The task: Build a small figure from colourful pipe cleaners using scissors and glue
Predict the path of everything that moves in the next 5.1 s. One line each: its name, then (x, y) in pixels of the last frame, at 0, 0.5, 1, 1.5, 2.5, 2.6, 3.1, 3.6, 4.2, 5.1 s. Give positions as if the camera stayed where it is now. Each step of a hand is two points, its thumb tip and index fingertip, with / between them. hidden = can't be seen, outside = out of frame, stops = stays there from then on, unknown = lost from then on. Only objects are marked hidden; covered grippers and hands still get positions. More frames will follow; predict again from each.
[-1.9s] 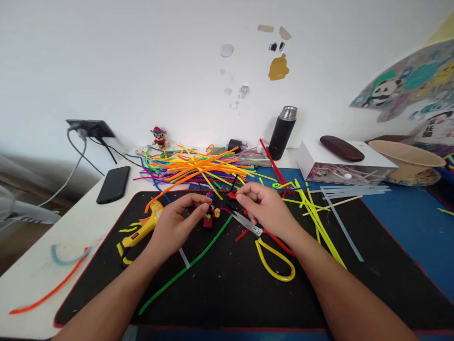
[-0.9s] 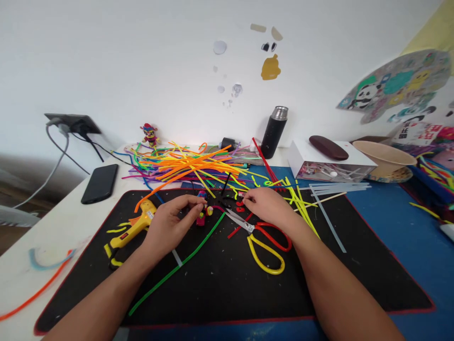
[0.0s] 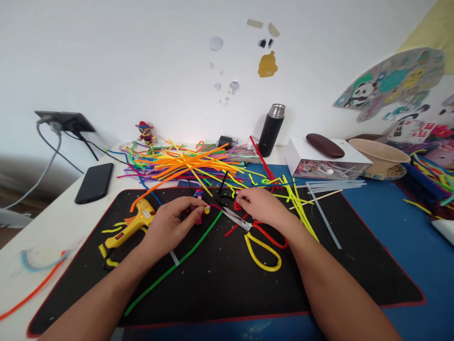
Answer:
small red pipe cleaner piece: (237, 206) (237, 206) (237, 206) (237, 206) (237, 206) (236, 206) (236, 207) (227, 209) (213, 213) (209, 214)
left hand: (204, 208)/(206, 208) (205, 210)/(207, 211) (203, 210)/(206, 209) (204, 210)/(207, 210) (204, 211)/(208, 210) (204, 212)/(208, 211) (204, 211)/(208, 210) (204, 212)/(208, 211) (208, 216)/(212, 213) (205, 213)/(204, 218)
right hand: (242, 200)/(241, 208) (240, 198)/(240, 206) (242, 195)/(243, 202) (242, 195)/(243, 202) (245, 204)/(243, 208) (244, 203)/(241, 206) (240, 203)/(237, 204) (239, 204)/(237, 206) (221, 219)/(220, 219) (212, 217)/(212, 219)

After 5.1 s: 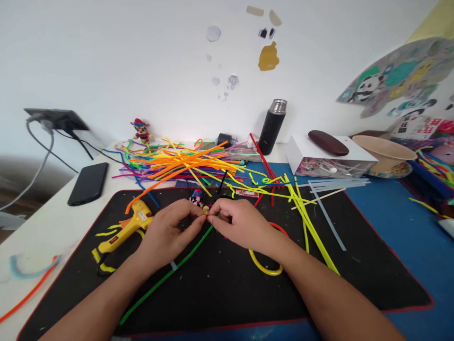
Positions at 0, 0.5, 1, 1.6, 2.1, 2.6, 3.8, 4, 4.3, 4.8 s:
small red pipe cleaner piece: (207, 217) (207, 220) (197, 206) (201, 207) (205, 212) (206, 212) (238, 206) stops
left hand: (204, 216)/(202, 221) (205, 219)/(204, 224) (194, 203)/(189, 209) (197, 204)/(195, 212) (204, 211)/(201, 219) (206, 212)/(203, 220) (203, 211)/(205, 212) (203, 212)/(207, 214) (205, 214)/(207, 215) (206, 214)/(208, 214)
right hand: (211, 219)/(211, 221) (211, 222)/(210, 223) (237, 177)/(239, 186) (216, 203)/(218, 207) (210, 212)/(212, 217) (210, 214)/(214, 220) (245, 202)/(241, 209) (244, 198)/(242, 204) (238, 205)/(235, 207) (245, 202)/(242, 208)

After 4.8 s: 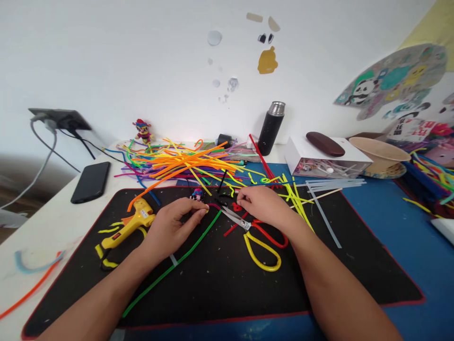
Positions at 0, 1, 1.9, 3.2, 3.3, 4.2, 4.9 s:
small red pipe cleaner piece: (237, 206) (235, 206) (213, 218) (208, 213) (209, 212) (223, 195) (236, 197)
left hand: (206, 211)/(208, 212) (205, 212)/(208, 212) (210, 220)/(213, 221) (206, 212)/(204, 218) (205, 212)/(203, 218) (199, 203)/(200, 198) (196, 201)/(199, 198)
right hand: (243, 201)/(241, 207) (241, 207)/(242, 210) (218, 220)/(220, 222) (212, 216)/(214, 220) (212, 215)/(214, 220) (228, 198)/(229, 203) (243, 200)/(242, 206)

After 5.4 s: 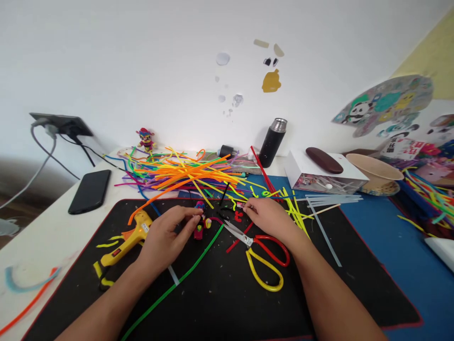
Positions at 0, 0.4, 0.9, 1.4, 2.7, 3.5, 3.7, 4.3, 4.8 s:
left hand: (198, 218)/(201, 214) (198, 215)/(200, 212) (198, 214)/(199, 212) (198, 214)/(199, 212) (121, 182)/(131, 190) (191, 190)/(202, 192) (202, 189)/(202, 193) (208, 145)/(204, 151) (215, 132)/(212, 138)
right hand: (246, 208)/(247, 214) (243, 210)/(241, 216) (243, 207)/(241, 212) (242, 209)/(242, 216) (252, 186)/(250, 193) (251, 189)/(246, 196) (244, 194)/(242, 202) (241, 197)/(239, 205) (237, 201)/(234, 208)

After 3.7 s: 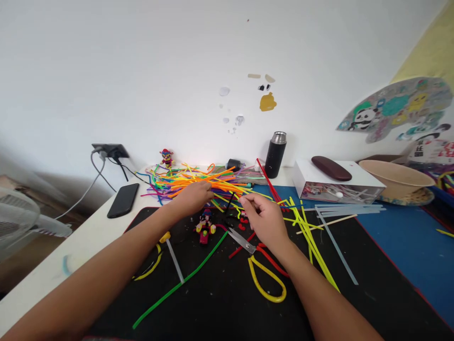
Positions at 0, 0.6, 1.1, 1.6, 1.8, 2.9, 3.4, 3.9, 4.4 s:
yellow pipe cleaner: hidden (214, 154) (214, 150) (226, 143) (244, 169) (228, 205) (175, 169) (191, 178) (195, 180)
left hand: (209, 198)/(209, 202) (213, 159)/(211, 164) (218, 148)/(216, 152) (231, 147)/(232, 151) (241, 172)/(240, 175) (215, 211)/(206, 222) (167, 185)/(173, 181) (182, 192)/(189, 188) (186, 195)/(193, 196)
right hand: (242, 199)/(241, 207) (239, 202)/(239, 210) (236, 205)/(234, 213) (236, 202)/(235, 209) (246, 192)/(243, 200) (240, 196)/(239, 210) (228, 210)/(231, 221) (245, 188)/(246, 198) (250, 212)/(250, 215)

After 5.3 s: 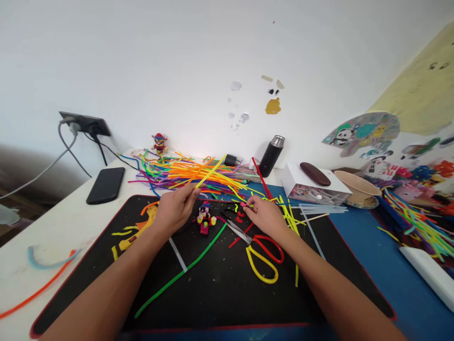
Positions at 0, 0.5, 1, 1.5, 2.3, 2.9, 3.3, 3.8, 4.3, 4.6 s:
yellow pipe cleaner: (208, 175) (207, 175) (212, 179) (211, 180) (219, 188) (221, 190) (221, 191) (223, 193) (224, 194) (227, 198)
red and white lighter: (245, 206) (239, 199) (256, 190) (253, 200) (258, 199) (260, 192) (261, 193) (256, 194) (257, 199) (258, 199)
left hand: (197, 190)/(198, 195) (197, 190)/(198, 196) (202, 193)/(204, 194) (202, 194)/(204, 191) (208, 199)/(206, 205) (207, 198)/(207, 199) (207, 197)/(207, 200) (207, 199)/(208, 201) (209, 202)/(211, 199) (212, 202)/(210, 207)
right hand: (246, 208)/(249, 208) (235, 191)/(239, 196) (254, 182)/(253, 188) (243, 193)/(241, 196) (248, 186)/(236, 199) (243, 191)/(245, 201) (246, 191)/(245, 205) (241, 191)/(246, 208) (238, 195)/(247, 208) (239, 196)/(247, 209)

